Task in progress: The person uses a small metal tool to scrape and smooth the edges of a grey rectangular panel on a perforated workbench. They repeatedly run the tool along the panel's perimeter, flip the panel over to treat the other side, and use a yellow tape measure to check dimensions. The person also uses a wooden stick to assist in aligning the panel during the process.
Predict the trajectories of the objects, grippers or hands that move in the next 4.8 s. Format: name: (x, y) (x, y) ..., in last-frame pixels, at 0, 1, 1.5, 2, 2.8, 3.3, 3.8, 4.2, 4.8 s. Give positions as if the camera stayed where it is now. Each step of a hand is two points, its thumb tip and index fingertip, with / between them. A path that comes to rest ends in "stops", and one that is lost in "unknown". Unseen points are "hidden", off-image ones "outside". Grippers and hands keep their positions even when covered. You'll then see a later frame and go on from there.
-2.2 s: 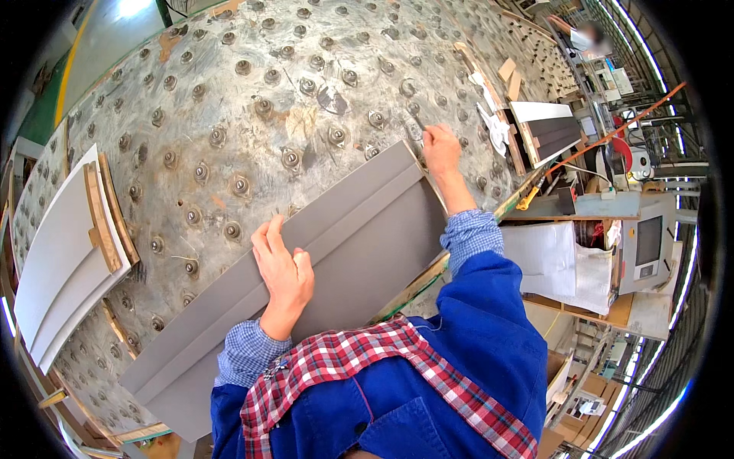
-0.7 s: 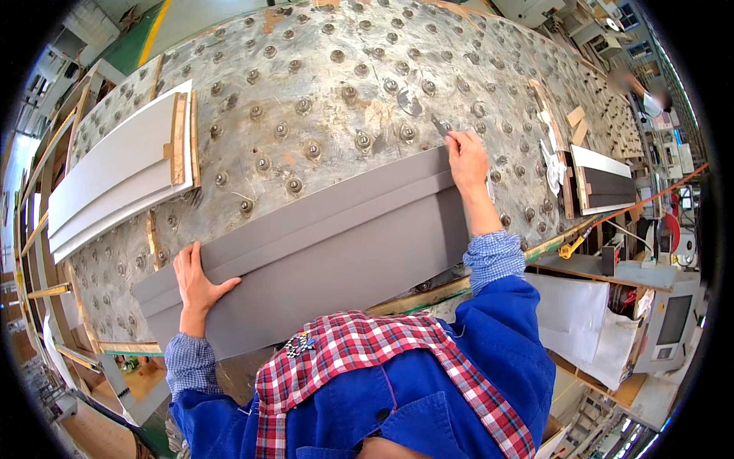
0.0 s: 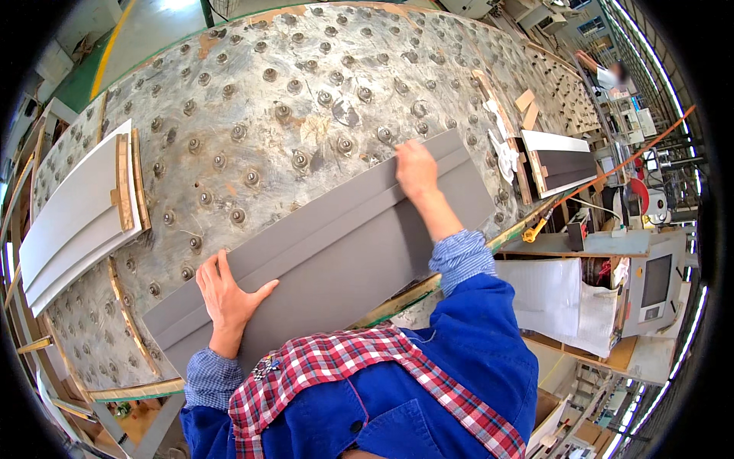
grey rectangular panel: (327, 250) (328, 249) (330, 250) (320, 257) (315, 265) (339, 241) (336, 248) (334, 244) (331, 250)
small metal scraper blade: (393, 145) (383, 149) hidden hidden (343, 162) (246, 203) (304, 168) (252, 209) (183, 273)
left hand: (271, 280)/(222, 252) (269, 281)/(222, 251) (270, 279)/(224, 250) (286, 270)/(234, 242) (203, 330)/(163, 322) (227, 314)/(186, 308) (243, 304)/(198, 301) (245, 311)/(203, 304) (254, 323)/(218, 312)
right hand: (398, 155)/(396, 154) (385, 157)/(385, 155) (295, 199)/(293, 196) (338, 186)/(335, 181) (347, 173)/(346, 168) (259, 209)/(262, 209) (313, 185)/(312, 183) (257, 206)/(256, 202) (194, 283)/(192, 281)

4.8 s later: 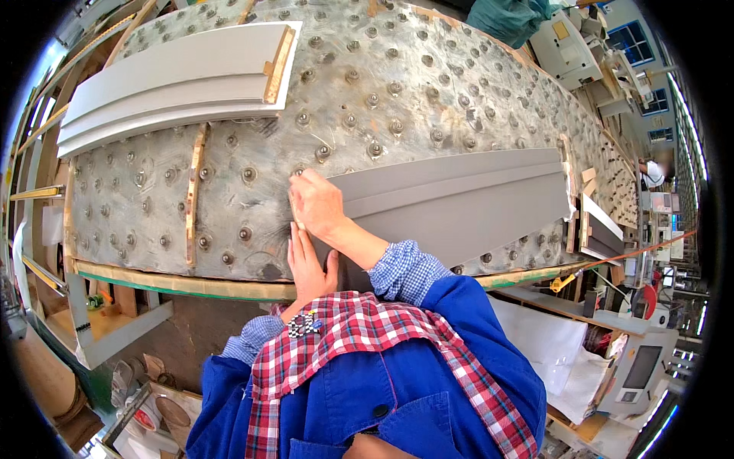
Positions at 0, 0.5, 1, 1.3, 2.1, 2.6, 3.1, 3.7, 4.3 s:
grey rectangular panel: (442, 212) (430, 212) (427, 211) (428, 212) (432, 213) (446, 210) (457, 201) (482, 188) (483, 192)
small metal scraper blade: (291, 174) (387, 149) (381, 140) (347, 155) (253, 204) (303, 151) hidden hidden hidden
left hand: (334, 253)/(302, 228) (336, 257)/(306, 224) (337, 259)/(309, 226) (340, 265)/(319, 235) (340, 270)/(320, 239) (327, 257)/(302, 224) (315, 229)/(297, 201) (475, 171)/(471, 140) (456, 189)/(448, 154)
right hand: (299, 188)/(297, 186) (387, 161)/(386, 159) (376, 158)/(376, 153) (280, 202)/(279, 199) (266, 207)/(266, 201) (301, 203)/(306, 168) (491, 200)/(513, 195) (534, 273)/(546, 275) (559, 273)/(560, 278)

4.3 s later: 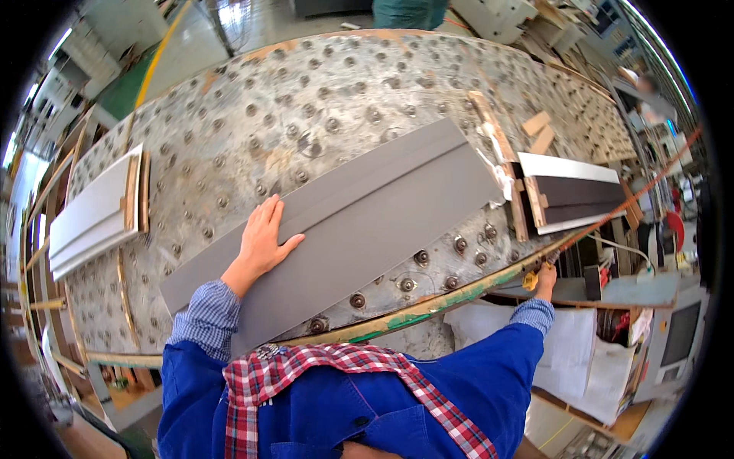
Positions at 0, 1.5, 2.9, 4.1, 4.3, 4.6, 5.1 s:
grey rectangular panel: (342, 224) (286, 272) (288, 252) (300, 236) (303, 230) stops
yellow air blow gun: (532, 277) (462, 408) (488, 376) (507, 293) (513, 278) (525, 273) (538, 266)
left hand: (299, 236)/(278, 203) (185, 305)/(161, 294) (216, 277)/(193, 248) (191, 278)/(178, 256) (190, 280)/(177, 257) (186, 283)/(173, 259) (182, 285)/(170, 261)
right hand: (539, 257)/(545, 261) (570, 376)/(556, 372) (597, 321)/(583, 323) (502, 288)/(507, 291) (506, 274)/(512, 277) (515, 272)/(521, 269) (527, 266)/(537, 267)

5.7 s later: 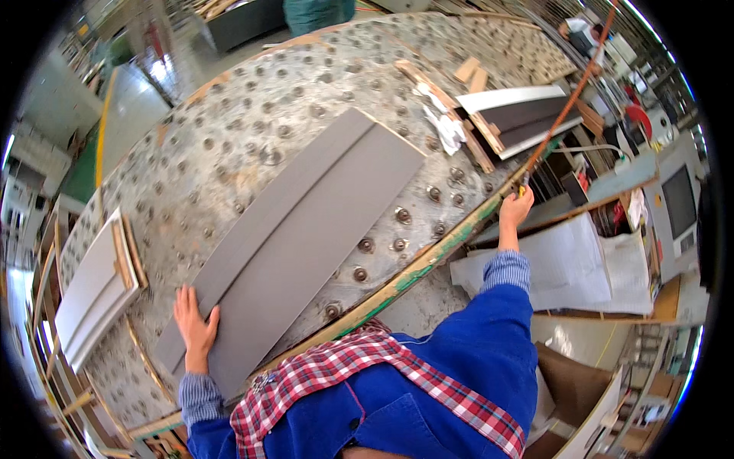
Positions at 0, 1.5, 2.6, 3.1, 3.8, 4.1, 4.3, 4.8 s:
grey rectangular panel: (292, 241) (256, 302) (266, 288) (249, 301) (243, 320) (248, 324) stops
left hand: (214, 309)/(191, 288) (267, 349)/(238, 328) (217, 368)/(190, 357) (193, 373)/(171, 361) (229, 368)/(200, 359) unknown
right hand: (511, 191)/(524, 185) (301, 243)/(308, 207) (267, 330)/(249, 295) (379, 159)/(393, 145) (241, 234)/(245, 232) (266, 219)/(259, 212) (274, 209)/(262, 203) (257, 241)/(255, 240)

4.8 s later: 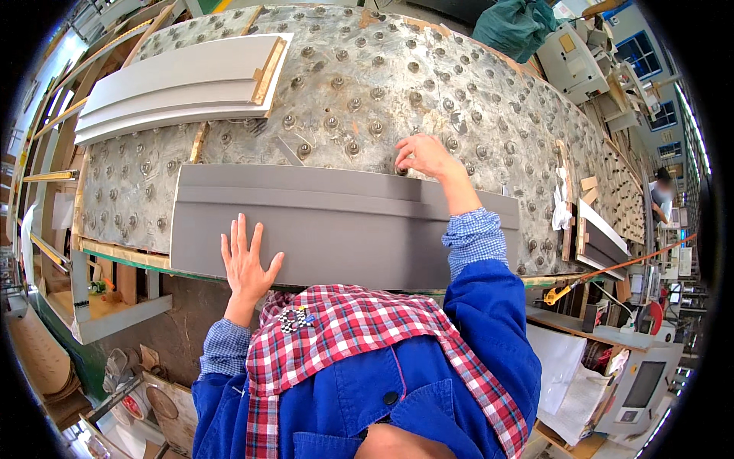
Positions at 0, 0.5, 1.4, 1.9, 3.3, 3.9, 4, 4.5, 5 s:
grey rectangular panel: (344, 227) (343, 228) (364, 232) (358, 227) (365, 228) (361, 229) (340, 227) (331, 227) (321, 222)
right hand: (402, 167)/(399, 165) (428, 120)/(421, 104) (521, 213)/(528, 223) (473, 206)/(490, 189) (507, 192)/(509, 187) (512, 215)/(530, 210) (488, 215)/(505, 200) (466, 207)/(473, 189) (500, 216)/(514, 211)

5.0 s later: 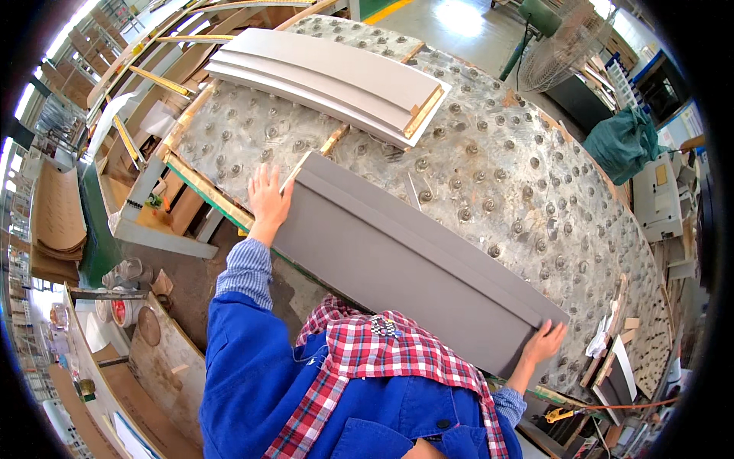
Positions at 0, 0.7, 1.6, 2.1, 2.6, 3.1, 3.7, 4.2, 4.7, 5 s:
grey rectangular panel: (413, 262) (417, 263) (410, 265) (405, 259) (382, 241) (373, 234) (401, 230) (385, 249) (398, 258) (406, 257)
left hand: (291, 182)/(275, 167) (284, 181)/(273, 188) (254, 172)/(269, 187) (245, 176)/(256, 187) (218, 161)/(225, 178) (203, 154)/(224, 147) (234, 150)/(239, 164) (224, 151)/(225, 170) (230, 149)/(222, 163) (251, 157)/(235, 152)
right hand: (549, 322)/(561, 323) (568, 341)/(557, 353) (569, 368)/(560, 364) (567, 358)/(560, 353) (566, 317)/(555, 315) (574, 341)/(574, 331) (575, 328)/(569, 321) (535, 324)/(528, 327) (527, 325)/(520, 331) (518, 327)/(529, 324)

